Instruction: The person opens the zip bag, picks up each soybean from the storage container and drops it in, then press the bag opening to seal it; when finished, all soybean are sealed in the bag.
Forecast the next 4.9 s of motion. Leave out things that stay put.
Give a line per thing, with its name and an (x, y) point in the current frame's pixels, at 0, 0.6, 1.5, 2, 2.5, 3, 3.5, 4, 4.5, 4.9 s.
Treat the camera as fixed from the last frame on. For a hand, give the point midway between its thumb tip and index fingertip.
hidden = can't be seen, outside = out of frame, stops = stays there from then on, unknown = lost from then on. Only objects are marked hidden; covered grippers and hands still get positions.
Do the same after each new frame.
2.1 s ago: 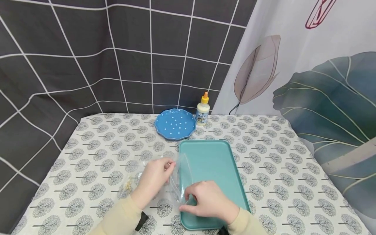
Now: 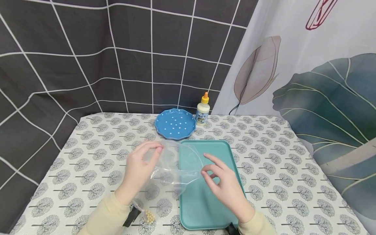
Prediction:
clear plastic zip bag with soybeans: (163, 179) (163, 178) (164, 181) (169, 184) (175, 191) (176, 201) (176, 204) (179, 208) (179, 209) (184, 215)
left hand: (163, 149) (156, 142) (146, 145) (143, 150) (179, 163) (189, 176) (190, 179) (190, 181) (189, 186) (188, 191)
right hand: (204, 175) (204, 175) (209, 164) (209, 160) (199, 167) (192, 176) (193, 180) (193, 184) (193, 187) (195, 196)

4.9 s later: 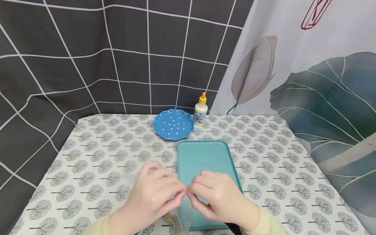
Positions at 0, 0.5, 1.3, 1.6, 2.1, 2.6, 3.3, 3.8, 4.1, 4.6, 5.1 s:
clear plastic zip bag with soybeans: (181, 214) (185, 216) (179, 209) (178, 208) (177, 209) (178, 205) (179, 190) (181, 191) (179, 190) (168, 185) (137, 212)
left hand: (185, 191) (183, 201) (161, 197) (152, 193) (138, 189) (130, 185) (132, 196) (134, 198) (131, 191) (117, 183) (76, 190)
right hand: (192, 195) (200, 207) (212, 205) (215, 201) (219, 197) (221, 191) (217, 166) (219, 164) (220, 167) (219, 176) (195, 191)

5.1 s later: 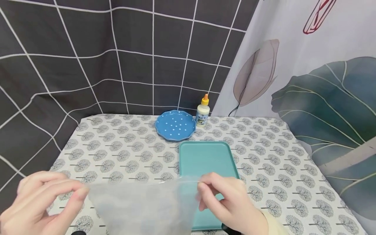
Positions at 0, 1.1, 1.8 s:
clear plastic zip bag with soybeans: (144, 210) (150, 190) (152, 187)
left hand: (83, 188) (131, 151) (133, 153)
right hand: (201, 189) (177, 153) (177, 152)

